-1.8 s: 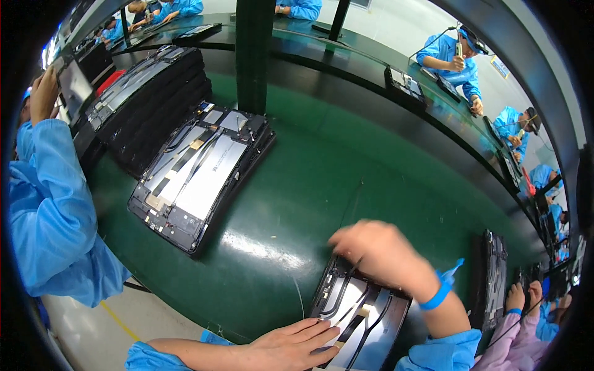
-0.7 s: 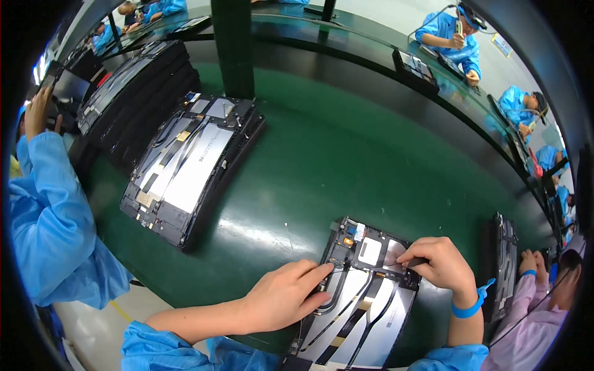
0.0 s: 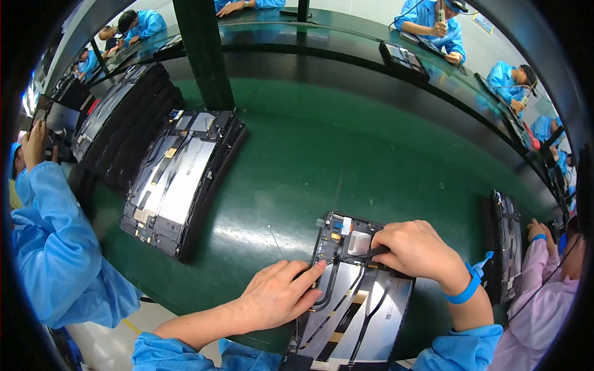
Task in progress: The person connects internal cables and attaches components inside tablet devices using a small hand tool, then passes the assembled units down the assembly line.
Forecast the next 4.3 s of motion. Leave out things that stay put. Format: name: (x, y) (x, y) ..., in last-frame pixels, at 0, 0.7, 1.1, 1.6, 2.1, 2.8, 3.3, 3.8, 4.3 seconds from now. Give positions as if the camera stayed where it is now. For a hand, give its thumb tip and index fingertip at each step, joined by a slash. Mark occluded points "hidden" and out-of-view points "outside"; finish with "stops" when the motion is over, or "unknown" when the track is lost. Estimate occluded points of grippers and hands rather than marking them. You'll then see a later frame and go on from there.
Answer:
open tablet chassis: (353, 297) (356, 298) (357, 301) (365, 301) (356, 298) (355, 299) (360, 296) (354, 294) (356, 293)
black plastic pry tool: (376, 251) (427, 259) (438, 268) (415, 238) (380, 236) (351, 241) (439, 258) (378, 256) (355, 259)
left hand: (318, 294)/(322, 265) (318, 290)/(323, 260) (407, 263)/(411, 249) (324, 232)/(322, 229) (321, 238)/(320, 235) (330, 246)/(329, 242) (313, 279)/(314, 252) (317, 295)/(323, 263) (311, 293)/(312, 259)
right hand: (380, 256)/(377, 248) (417, 271)/(423, 259) (431, 277)/(433, 268) (403, 246)/(408, 232) (375, 245)/(378, 235) (349, 252)/(353, 239) (436, 266)/(442, 259) (376, 265)/(377, 255) (354, 267)/(360, 259)

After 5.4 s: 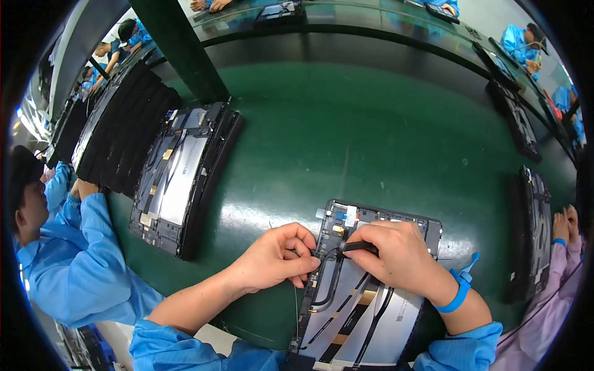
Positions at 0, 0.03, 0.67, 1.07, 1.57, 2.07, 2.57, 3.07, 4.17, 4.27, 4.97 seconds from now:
open tablet chassis: (367, 289) (367, 289) (367, 289) (368, 290) (367, 289) (367, 290) (364, 288) (369, 287) (364, 299) (360, 298) (363, 302)
black plastic pry tool: (358, 247) (358, 247) (360, 248) (363, 246) (369, 239) (367, 238) (360, 263) (355, 267) (412, 231) (420, 221) (425, 240)
left hand: (318, 263)/(313, 250) (318, 263)/(313, 250) (318, 265)/(312, 250) (323, 262)/(315, 252) (324, 262)/(317, 252) (323, 261)/(316, 252) (321, 253)/(316, 220) (331, 253)/(369, 205) (353, 278)/(346, 252) (374, 295)/(343, 274) (375, 289)/(362, 272)
right hand: (352, 253)/(358, 245) (352, 254)/(357, 245) (355, 256)/(357, 247) (358, 255)/(361, 245) (361, 249)/(368, 239) (364, 246)/(375, 241) (363, 271)/(370, 264) (365, 271)/(369, 266) (402, 250)/(411, 242) (410, 237)/(419, 230) (414, 259)/(420, 247)

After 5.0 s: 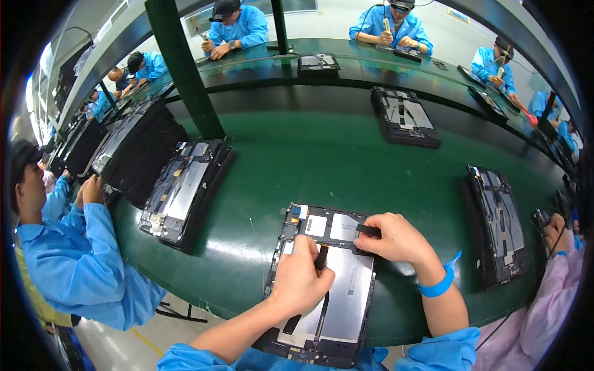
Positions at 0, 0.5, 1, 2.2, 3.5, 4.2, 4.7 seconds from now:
open tablet chassis: (321, 284) (322, 281) (322, 275) (325, 277) (327, 275) (327, 273) (330, 268)
black plastic pry tool: (368, 230) (379, 245) (378, 248) (380, 231) (398, 229) (413, 237) (404, 253)
left hand: (329, 271)/(317, 257) (342, 271)/(353, 254) (342, 279)/(352, 259) (355, 286)/(360, 248) (355, 288)/(365, 257) stops
right hand: (358, 244)/(367, 238) (371, 257)/(378, 254) (372, 257)/(382, 258) (373, 252)/(379, 245) (377, 240)/(386, 239) (404, 227)/(391, 242) (384, 260)/(383, 252)

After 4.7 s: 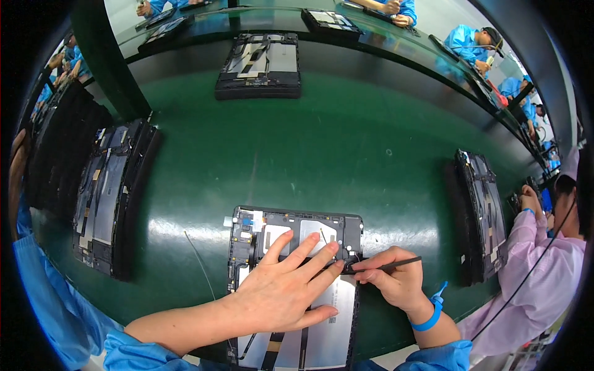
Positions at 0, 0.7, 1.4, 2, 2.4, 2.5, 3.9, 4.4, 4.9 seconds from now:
open tablet chassis: (294, 288) (292, 294) (288, 294) (292, 301) (294, 304) (287, 317) (275, 324) (276, 319) (282, 317)
black plastic pry tool: (388, 265) (383, 269) (354, 307) (378, 269) (392, 258) (418, 243) (217, 290) (239, 308) (251, 318)
right hand: (363, 274)/(361, 263) (352, 270)/(361, 267) (339, 280)/(339, 276) (348, 272)/(353, 269) (367, 260)/(371, 257) (412, 238)/(401, 240) (234, 307)/(229, 292) (252, 313)/(239, 305) (250, 329)/(249, 321)

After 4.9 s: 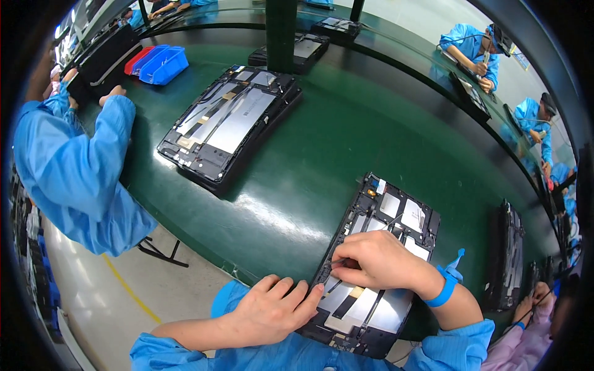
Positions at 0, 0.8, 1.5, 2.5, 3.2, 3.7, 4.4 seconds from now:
open tablet chassis: (373, 267) (373, 264) (371, 256) (374, 250) (368, 254) stops
black plastic pry tool: (345, 263) (335, 230) (339, 226) (359, 191) (406, 198) (376, 230) (406, 202)
left hand: (311, 312)/(318, 287) (321, 304)/(327, 263) (322, 296)/(329, 258) (344, 226)/(339, 207) (349, 216)/(342, 204) (352, 216)/(346, 206) (355, 217)/(347, 207)
right hand: (341, 273)/(340, 267) (344, 251)/(347, 246) (343, 247)/(351, 240) (364, 208)/(369, 204) (379, 211)/(366, 215) (350, 243)/(350, 238) (388, 203)/(378, 208)

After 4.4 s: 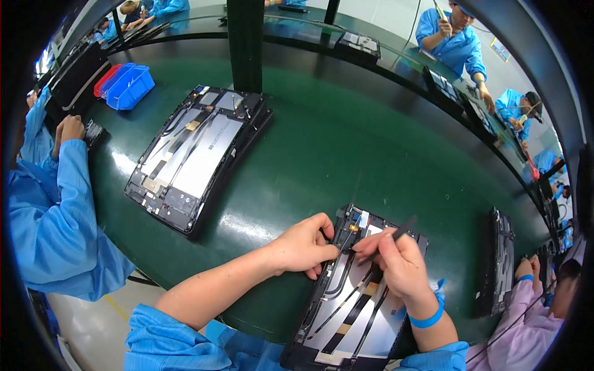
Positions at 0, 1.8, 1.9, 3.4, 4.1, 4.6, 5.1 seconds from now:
open tablet chassis: (357, 292) (364, 295) (365, 297) (180, 137) stops
open tablet chassis: (501, 260) (501, 260) (501, 260) (501, 260) (490, 260) (499, 244) (344, 262)
black plastic pry tool: (394, 237) (347, 220) (350, 221) (309, 175) hidden hidden hidden
left hand: (339, 252)/(330, 240) (322, 276)/(337, 254) (323, 275)/(338, 253) (144, 136)/(141, 109) (485, 293)/(470, 269) (484, 264)/(479, 240) (287, 303)/(274, 253)
right hand: (373, 240)/(363, 245) (350, 243)/(354, 237) (352, 244)/(355, 237) (306, 175)/(306, 181) (504, 273)/(503, 278) (507, 267)/(505, 268) (392, 284)/(393, 272)

